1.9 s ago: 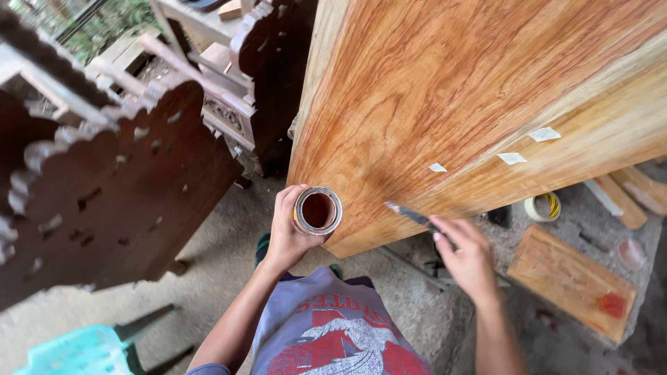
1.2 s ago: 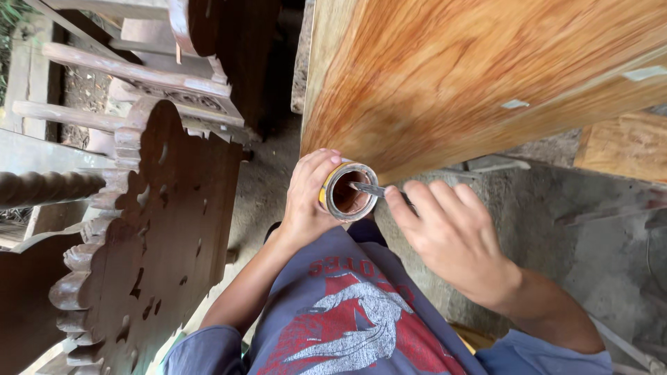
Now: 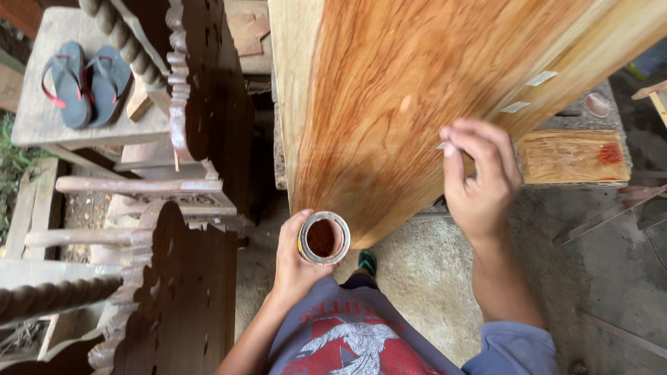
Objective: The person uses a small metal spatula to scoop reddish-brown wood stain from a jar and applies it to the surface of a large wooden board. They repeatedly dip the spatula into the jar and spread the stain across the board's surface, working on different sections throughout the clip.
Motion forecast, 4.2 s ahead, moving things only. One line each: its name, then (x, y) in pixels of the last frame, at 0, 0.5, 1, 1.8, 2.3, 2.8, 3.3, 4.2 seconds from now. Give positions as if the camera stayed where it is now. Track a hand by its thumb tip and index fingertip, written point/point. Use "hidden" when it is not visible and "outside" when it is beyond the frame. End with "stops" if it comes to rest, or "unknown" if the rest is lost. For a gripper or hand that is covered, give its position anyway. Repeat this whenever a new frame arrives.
small pointed metal spatula with dark handle: (440, 135) (442, 59) (462, 71) (475, 67) (465, 70) (465, 61) (460, 58) (469, 58)
right hand: (452, 148)/(456, 141) (440, 78)/(434, 52) (459, 89)/(451, 58) (466, 78)/(463, 54) (458, 81)/(453, 53) (453, 77)/(451, 48) (452, 74)/(452, 46) (468, 81)/(469, 54)

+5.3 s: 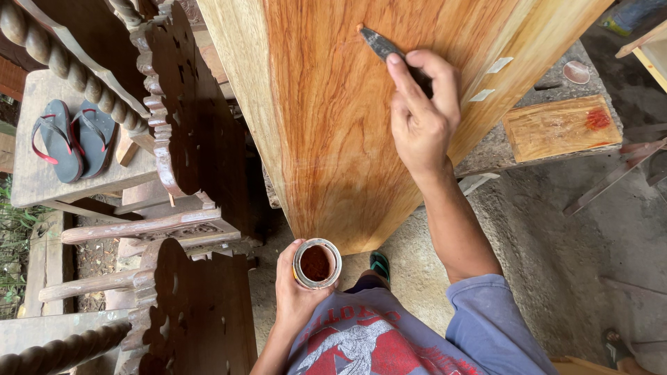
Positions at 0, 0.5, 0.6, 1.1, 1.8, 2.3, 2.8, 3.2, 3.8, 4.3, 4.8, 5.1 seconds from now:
small pointed metal spatula with dark handle: (405, 66) (403, 63) (396, 72) (400, 63) (411, 56) (401, 57) (406, 45) (396, 63) (404, 35) (361, 100) (342, 83) (355, 87)
left hand: (335, 281)/(297, 240) (336, 283)/(298, 241) (337, 284)/(300, 243) (340, 282)/(303, 241) (339, 283)/(303, 242) (340, 283)/(303, 242) (339, 283)/(302, 242) (340, 282)/(303, 242) (340, 284)/(302, 246) stops
right hand: (404, 80)/(393, 57) (399, 83)/(390, 61) (397, 83)/(385, 63) (406, 78)/(388, 58) (407, 68)/(392, 47) (404, 74)/(387, 52) (406, 62)/(393, 34) (396, 78)/(382, 55) (410, 52)/(394, 32) (377, 115)/(356, 95) (344, 93)/(318, 81) (355, 92)/(322, 80)

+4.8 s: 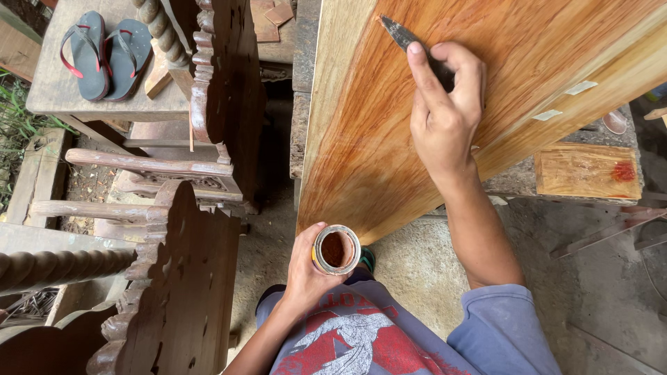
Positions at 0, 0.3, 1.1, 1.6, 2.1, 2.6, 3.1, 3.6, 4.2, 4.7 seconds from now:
small pointed metal spatula with dark handle: (428, 60) (441, 68) (437, 40) (419, 76) (430, 54) (372, 106) (379, 104) (373, 104) (381, 105) (396, 97)
right hand: (421, 72)/(410, 50) (433, 75)/(414, 51) (426, 46)/(402, 24) (401, 74)/(382, 62) (421, 54)/(398, 42) (367, 108)/(340, 96) (364, 106)/(344, 96) (365, 110)/(339, 95) (372, 106)/(348, 95) (392, 99)/(368, 89)

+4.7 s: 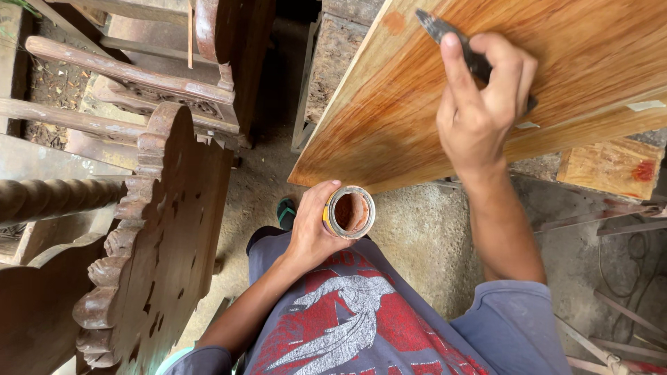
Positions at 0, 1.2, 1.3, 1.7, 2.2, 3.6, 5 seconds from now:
small open yellow-labeled tin of reddish-brown stain: (349, 213) (349, 212) (347, 210) (349, 213) (347, 213) (401, 257) (424, 338)
small pointed metal spatula with dark handle: (474, 60) (440, 89) (442, 93) (412, 100) (439, 85) (438, 262) (444, 315)
left hand: (355, 234)/(337, 183) (354, 235)/(337, 182) (356, 232)/(335, 180) (356, 235)/(336, 184) (356, 233)/(334, 183) (406, 284)/(395, 229) (431, 367)/(416, 315)
right hand: (461, 60)/(446, 43) (424, 78)/(408, 63) (427, 88)/(412, 70) (401, 96)/(384, 80) (419, 78)/(411, 64) (438, 266)/(438, 253) (445, 320)/(446, 311)

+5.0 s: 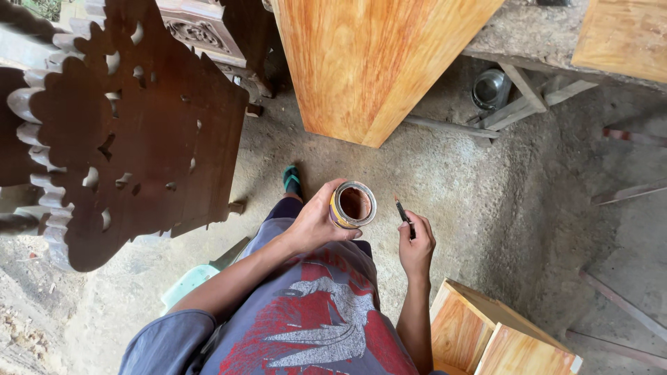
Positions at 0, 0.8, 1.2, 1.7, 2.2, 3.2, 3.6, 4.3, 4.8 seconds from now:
small open yellow-labeled tin of reddish-brown stain: (352, 205) (273, 141) (266, 145) (280, 149) (293, 147) (289, 143) (295, 149) (310, 129) (317, 137)
small pointed metal spatula with dark handle: (404, 217) (387, 133) (380, 56) (378, 42) (403, 55) (399, 52) (399, 44) (332, 131) (342, 154)
left hand: (357, 235)/(345, 181) (282, 165)/(270, 120) (276, 166)/(260, 125) (288, 168)/(278, 132) (298, 166)/(296, 132) (295, 161)/(289, 128) (301, 166)/(293, 132) (311, 144)/(307, 114) (320, 151)/(315, 122)
right hand: (406, 223)/(407, 212) (384, 140)/(392, 126) (376, 66)/(381, 51) (372, 50)/(377, 34) (401, 61)/(399, 47) (399, 57)/(392, 39) (396, 49)/(390, 34) (335, 138)/(334, 128) (349, 162)/(341, 154)

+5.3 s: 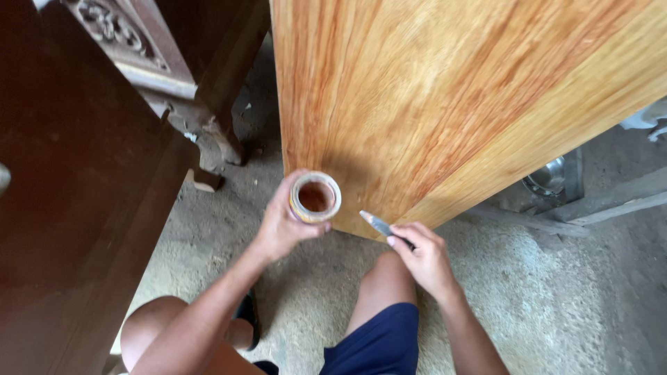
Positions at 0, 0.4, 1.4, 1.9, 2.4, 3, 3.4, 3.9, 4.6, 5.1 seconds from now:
small open yellow-labeled tin of reddish-brown stain: (315, 198) (332, 210) (338, 214) (340, 225) (352, 225) (323, 200) (331, 209) (315, 187) stops
small pointed metal spatula with dark handle: (389, 231) (359, 223) (379, 234) (400, 231) (363, 234) (385, 212) (340, 209) (389, 179) (454, 55) (470, 56)
left hand: (330, 229)/(308, 170) (334, 237)/(323, 182) (335, 239)/(327, 189) (343, 246)/(331, 200) (350, 251)/(346, 195) (327, 228)/(307, 172) (333, 233)/(319, 179) (328, 214)/(289, 157) (331, 214)/(294, 158) (333, 216)/(298, 160)
right hand: (390, 237)/(391, 221) (376, 244)/(367, 227) (402, 248)/(377, 237) (410, 240)/(414, 219) (365, 241)/(361, 224) (398, 223)/(393, 209) (342, 223)/(332, 211) (403, 186)/(401, 169) (452, 72)/(433, 45) (457, 64)/(437, 40)

